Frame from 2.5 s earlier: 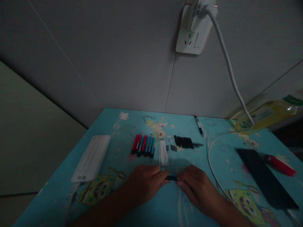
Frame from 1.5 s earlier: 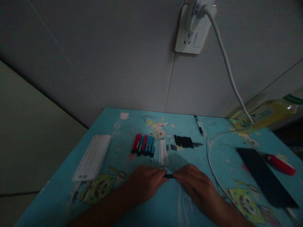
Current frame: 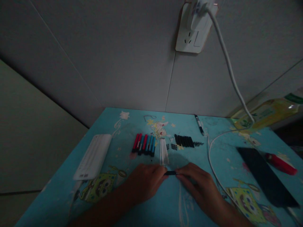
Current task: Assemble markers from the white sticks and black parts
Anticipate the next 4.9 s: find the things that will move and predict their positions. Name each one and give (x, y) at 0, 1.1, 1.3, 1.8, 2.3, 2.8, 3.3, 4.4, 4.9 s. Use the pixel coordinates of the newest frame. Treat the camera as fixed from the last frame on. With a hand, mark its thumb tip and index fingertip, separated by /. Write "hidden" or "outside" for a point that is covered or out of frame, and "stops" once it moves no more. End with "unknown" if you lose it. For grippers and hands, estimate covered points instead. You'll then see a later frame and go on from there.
red pen with black grip: (167, 173) (169, 179) (168, 177) (167, 177) (165, 173) (166, 171) (169, 174) (171, 186) (169, 180)
left hand: (165, 177)/(164, 175) (166, 179)/(165, 185) (168, 180)/(167, 179) (168, 179)/(167, 177) (165, 175)/(166, 172) (165, 174)/(166, 174) (166, 177)/(168, 175) (169, 183)/(169, 198) (166, 179)/(161, 196)
right hand: (180, 178)/(175, 174) (185, 186)/(176, 180) (180, 182)/(173, 179) (179, 182)/(179, 186) (178, 178)/(174, 179) (178, 177)/(175, 175) (178, 179)/(174, 177) (185, 194)/(178, 184) (179, 179)/(177, 183)

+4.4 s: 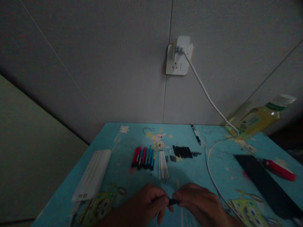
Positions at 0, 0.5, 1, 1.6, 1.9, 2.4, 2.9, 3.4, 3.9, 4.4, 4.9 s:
red pen with black grip: (170, 202) (169, 195) (167, 201) (169, 197) (168, 196) (169, 193) (166, 188) (166, 190) (165, 188) (169, 196) (169, 194)
left hand: (169, 198)/(170, 216) (166, 195)/(161, 214) (167, 194)/(169, 214) (168, 195)/(169, 211) (168, 191)/(169, 209) (167, 193)/(167, 203) (165, 192)/(166, 189) (167, 194)/(167, 188) (165, 193)/(168, 183) (167, 201)/(167, 194) (166, 198)/(167, 192)
right hand: (184, 209)/(175, 198) (178, 194)/(176, 199) (179, 206)/(174, 205) (177, 191)/(175, 197) (176, 193)/(176, 197) (177, 194)/(176, 197) (177, 194)/(175, 191) (179, 192)/(179, 199) (179, 193)/(174, 190) (178, 199)/(179, 206) (176, 199)/(173, 196)

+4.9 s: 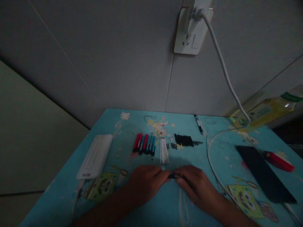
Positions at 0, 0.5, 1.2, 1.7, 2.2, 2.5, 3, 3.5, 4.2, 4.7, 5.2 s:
red pen with black grip: (169, 177) (170, 179) (166, 171) (164, 165) (161, 163) (160, 167) (166, 178) (167, 179) (167, 175) (170, 164) (171, 167)
left hand: (167, 180)/(168, 174) (169, 183)/(169, 174) (166, 174)/(165, 170) (163, 168)/(164, 158) (155, 151)/(149, 143) (157, 154)/(154, 146) (165, 164)/(166, 155) (169, 172)/(169, 155) (166, 169)/(163, 148) (161, 157)/(161, 156) (160, 156)/(164, 157)
right hand: (176, 181)/(173, 179) (179, 181)/(181, 189) (179, 172)/(175, 174) (182, 173)/(179, 176) (175, 181)/(174, 186) (170, 190)/(167, 186) (166, 190)/(167, 197) (166, 191)/(167, 198) (169, 186)/(170, 192) (179, 174)/(172, 166) (177, 179)/(172, 172)

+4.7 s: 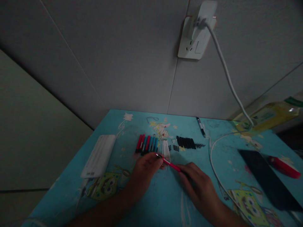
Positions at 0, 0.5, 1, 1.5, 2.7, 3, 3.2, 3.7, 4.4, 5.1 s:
red pen with black grip: (172, 166) (173, 169) (173, 173) (165, 161) (172, 160) (201, 124) (208, 124) (205, 126) (206, 126) (203, 126)
left hand: (163, 158)/(164, 158) (162, 158)/(166, 159) (163, 160)/(170, 160) (151, 151)/(155, 151) (159, 154)/(159, 148) (159, 156)/(163, 159) (162, 161)/(165, 172) stops
right hand: (181, 176)/(174, 169) (179, 181)/(173, 174) (177, 183)/(174, 189) (179, 178)/(171, 170) (186, 169)/(180, 164) (208, 137)/(204, 135) (213, 130)/(211, 130) (213, 133)/(212, 137) (211, 134)/(210, 134) (209, 134)/(207, 133)

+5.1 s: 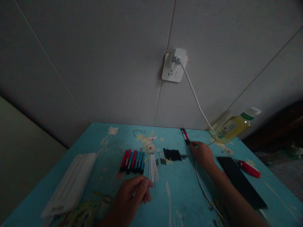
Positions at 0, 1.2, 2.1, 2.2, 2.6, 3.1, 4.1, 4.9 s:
blue pen barrel: (143, 163) (144, 165) (145, 176) (146, 177) (152, 182) (151, 179) (152, 188) (149, 191)
white refill stick: hidden (155, 167) (158, 165) (158, 166) (158, 166) (162, 170) stops
left hand: (149, 180)/(152, 190) (143, 179)/(146, 177) (140, 184)/(143, 180) (141, 184)/(143, 181) (143, 185)/(149, 182) (149, 185)/(154, 172) (152, 193)/(155, 191) (151, 195)/(155, 187)
right hand: (192, 145)/(190, 144) (160, 187)/(155, 178) (166, 180)/(163, 180) (165, 179)/(163, 180) (165, 176)/(165, 180) (171, 180)/(171, 183) (172, 168)/(171, 168) (164, 188)/(161, 186)

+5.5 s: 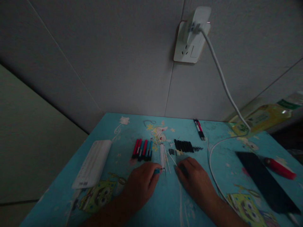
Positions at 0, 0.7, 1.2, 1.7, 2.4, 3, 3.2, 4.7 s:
blue pen barrel: (157, 172) (151, 164) (152, 165) (150, 164) (152, 165) (151, 166) (152, 165) (152, 170)
white refill stick: (172, 160) (172, 158) (173, 159) (172, 165) (171, 166) (166, 173) (164, 171) (166, 175)
small metal spring: (163, 168) (158, 161) (158, 163) (158, 163) (159, 164) hidden hidden hidden
left hand: (157, 173)/(161, 170) (156, 164)/(157, 163) (156, 165)/(157, 164) (156, 164)/(157, 164) (156, 166)/(158, 165) (161, 168)/(160, 170) (163, 166)/(161, 169) (158, 172)/(160, 158)
right hand: (179, 167)/(179, 168) (182, 166)/(181, 169) (181, 165)/(181, 167) (184, 168)/(181, 170) (183, 168)/(180, 171) (171, 179)/(166, 177) (166, 178)/(162, 180) (171, 182)/(169, 173)

